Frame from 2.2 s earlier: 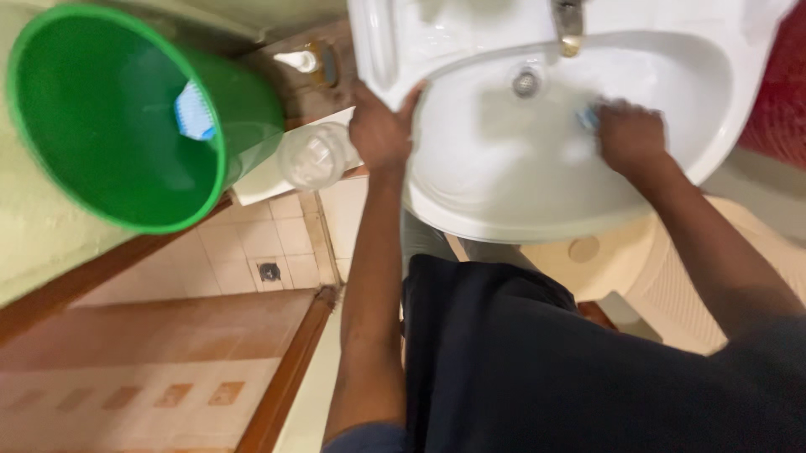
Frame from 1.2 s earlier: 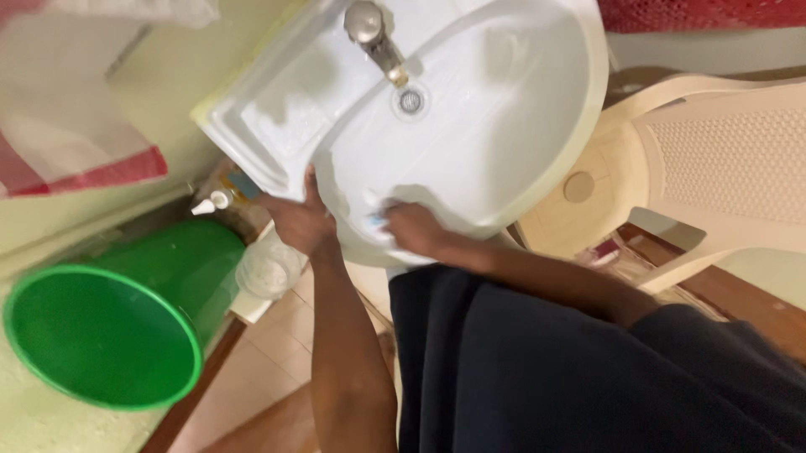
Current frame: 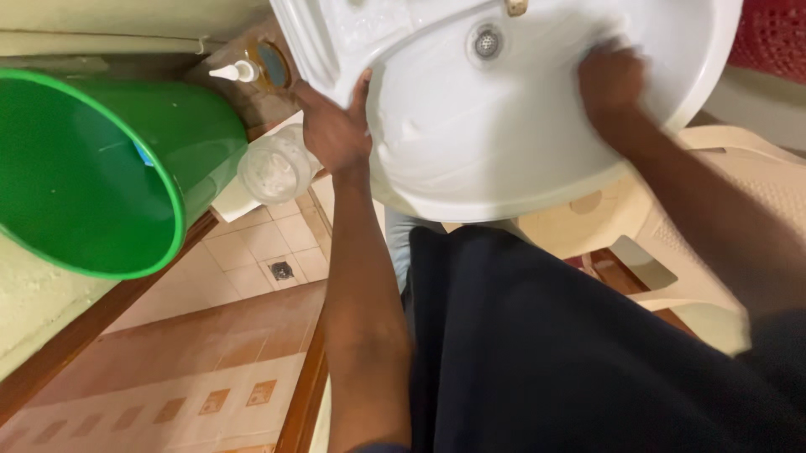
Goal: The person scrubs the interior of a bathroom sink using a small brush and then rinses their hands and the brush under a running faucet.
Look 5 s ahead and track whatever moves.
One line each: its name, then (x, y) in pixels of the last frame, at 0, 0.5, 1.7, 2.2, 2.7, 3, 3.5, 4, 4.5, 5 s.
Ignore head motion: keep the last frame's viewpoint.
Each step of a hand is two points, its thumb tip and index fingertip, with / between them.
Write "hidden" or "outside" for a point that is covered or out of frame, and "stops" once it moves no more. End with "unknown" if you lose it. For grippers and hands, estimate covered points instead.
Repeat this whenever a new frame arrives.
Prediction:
small blue and white scrub brush: (607, 48) (582, 50) (579, 29) (585, 27) (569, 38) (427, 122) (417, 133) (418, 109) (391, 107) (403, 125)
right hand: (574, 86)/(582, 81) (571, 60)/(578, 42) (591, 45)/(595, 19) (595, 34)/(603, 2) (569, 43)/(582, 28) (446, 143)/(449, 119) (436, 143)/(434, 119) (426, 123)/(424, 107) (410, 123)/(401, 112) (415, 139)/(408, 126)

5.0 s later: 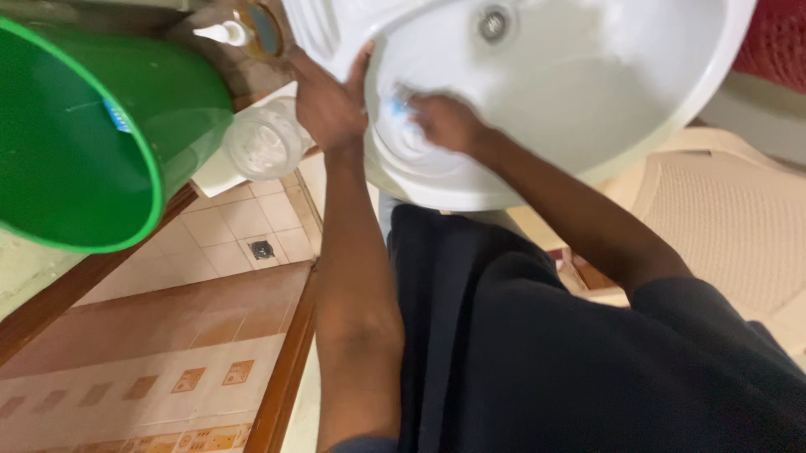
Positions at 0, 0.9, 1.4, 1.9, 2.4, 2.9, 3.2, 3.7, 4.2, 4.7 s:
small blue and white scrub brush: (401, 106) (494, 81) (453, 115) (528, 96) (566, 81) (615, 89) (659, 66) (670, 51) (702, 33) (727, 41)
left hand: (374, 55)/(298, 54) (381, 45)/(308, 49) (380, 58)/(309, 61) (375, 42)/(295, 41) (365, 41)/(295, 43) (430, 25)/outside outside outside (488, 31)/(507, 37) outside
right hand: (413, 122)/(406, 107) (517, 101)/(508, 92) (467, 136)/(464, 125) (510, 122)/(523, 98) (550, 101)/(565, 75) (601, 102)/(612, 87) (636, 86)/(649, 73) (655, 61)/(665, 49) (683, 59)/(694, 44) (703, 53)/(712, 43)

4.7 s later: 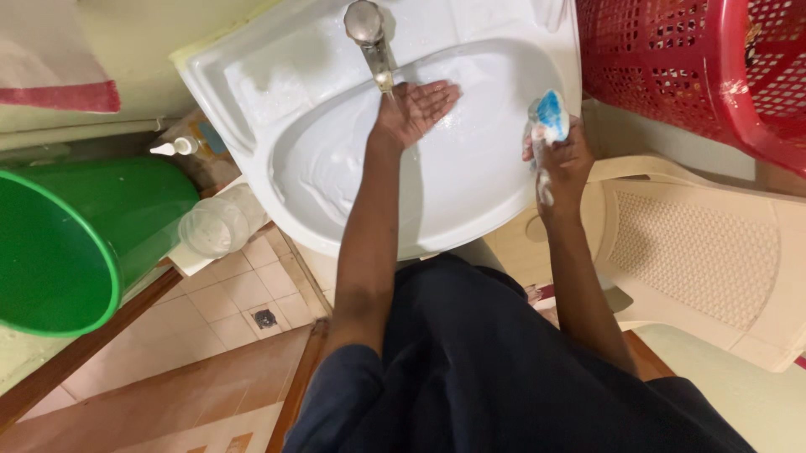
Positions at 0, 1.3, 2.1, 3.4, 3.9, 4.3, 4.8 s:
small blue and white scrub brush: (549, 120) (457, 125) (274, 194) (258, 199) (231, 215) (224, 223) (216, 236)
left hand: (411, 79)/(446, 88) (437, 115)/(472, 137) (226, 212)/(300, 178) (205, 228)/(281, 184) (182, 249)/(256, 199) (173, 256)/(245, 204) (166, 272)/(240, 216)
right hand: (533, 131)/(540, 122) (467, 134)/(470, 124) (389, 100)/(389, 120) (363, 125)/(358, 151) (317, 160)/(310, 138) (407, 168)/(397, 130) (382, 91)/(367, 97)

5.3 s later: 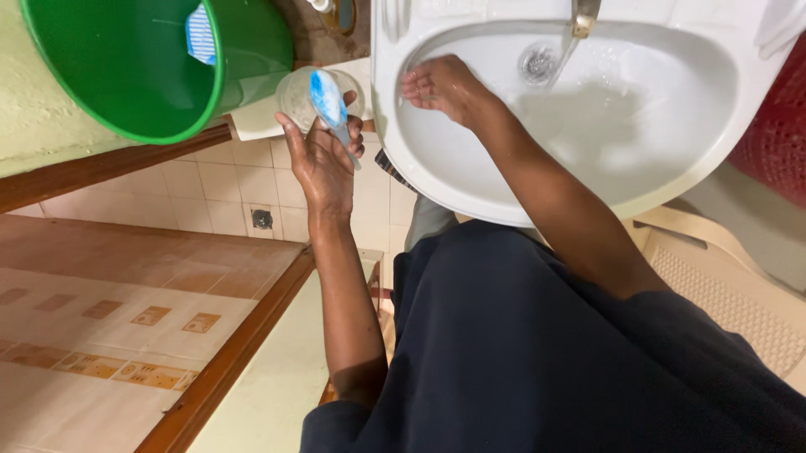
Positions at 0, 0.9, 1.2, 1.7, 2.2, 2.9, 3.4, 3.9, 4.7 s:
small blue and white scrub brush: (330, 106) (302, 122) (293, 130) (281, 154) (284, 153) (261, 156) (258, 170) (257, 183) (254, 183)
left hand: (271, 117)/(353, 96) (246, 140)/(328, 112) (238, 152)/(317, 122) (229, 181)/(303, 143) (226, 175)/(307, 143) (209, 179)/(278, 144) (211, 194)/(275, 160) (211, 204)/(274, 168) (211, 206)/(274, 171)
right hand: (421, 63)/(409, 80) (407, 65)/(389, 57) (400, 166)/(375, 153) (576, 57)/(566, 56) (527, 74)/(523, 76) (537, 98)/(530, 91) (378, 62)/(378, 83) (543, 75)/(536, 85) (452, 53)/(446, 67)

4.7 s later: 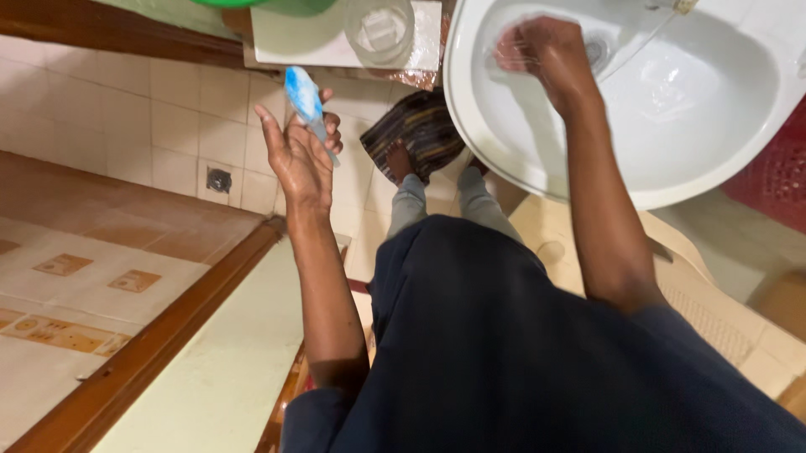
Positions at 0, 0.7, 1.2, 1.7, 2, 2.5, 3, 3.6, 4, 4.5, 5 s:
small blue and white scrub brush: (305, 102) (266, 128) (253, 136) (253, 135) (259, 129) (274, 107) (298, 108) (304, 114) (302, 122) (319, 90) (321, 93)
left hand: (251, 113)/(328, 95) (216, 145)/(287, 116) (204, 158)/(272, 124) (204, 155)/(277, 125) (207, 140)/(280, 118) (222, 115)/(298, 104) (246, 118)/(320, 106) (255, 125)/(326, 110) (255, 133)/(318, 119) (267, 86)/(339, 86) (269, 91)/(341, 93)
right hand: (525, 29)/(513, 43) (455, 154)/(461, 103) (454, 176)/(467, 132) (429, 34)/outside (438, 105)/(468, 48) (641, 31)/(630, 39) (629, 23)/(621, 38) (535, 102)/(562, 72) (458, 72)/(505, 47) (612, 172)/(643, 146) (621, 70)/(604, 61)

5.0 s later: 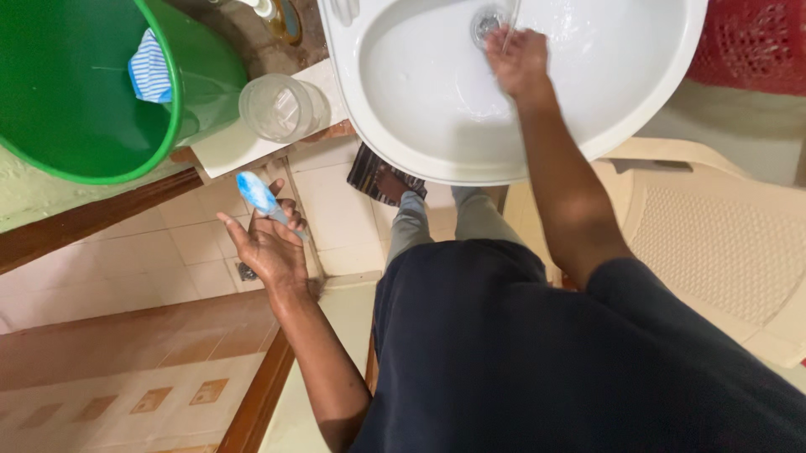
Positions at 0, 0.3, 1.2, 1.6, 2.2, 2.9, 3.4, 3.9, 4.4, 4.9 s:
small blue and white scrub brush: (261, 198) (248, 203) (271, 199) (285, 194) (286, 192) (302, 180) (296, 176) (301, 172) (309, 169) (310, 172)
left hand: (214, 221)/(278, 187) (205, 224)/(262, 189) (226, 216)/(288, 184) (240, 209)/(300, 183) (246, 207)/(305, 182) (258, 190)/(318, 173) (253, 188)/(314, 168) (259, 186)/(318, 165) (266, 179)/(325, 159) (267, 186)/(325, 164)
right hand: (532, 26)/(512, 26) (544, 10)/outside (497, 12)/(476, 15) (391, 53)/(382, 60) (499, 24)/(480, 29) (442, 34)/(434, 29) (488, 10)/(457, 19) (477, 10)/(446, 28) (429, 19)/(388, 51) (495, 49)/(494, 48)

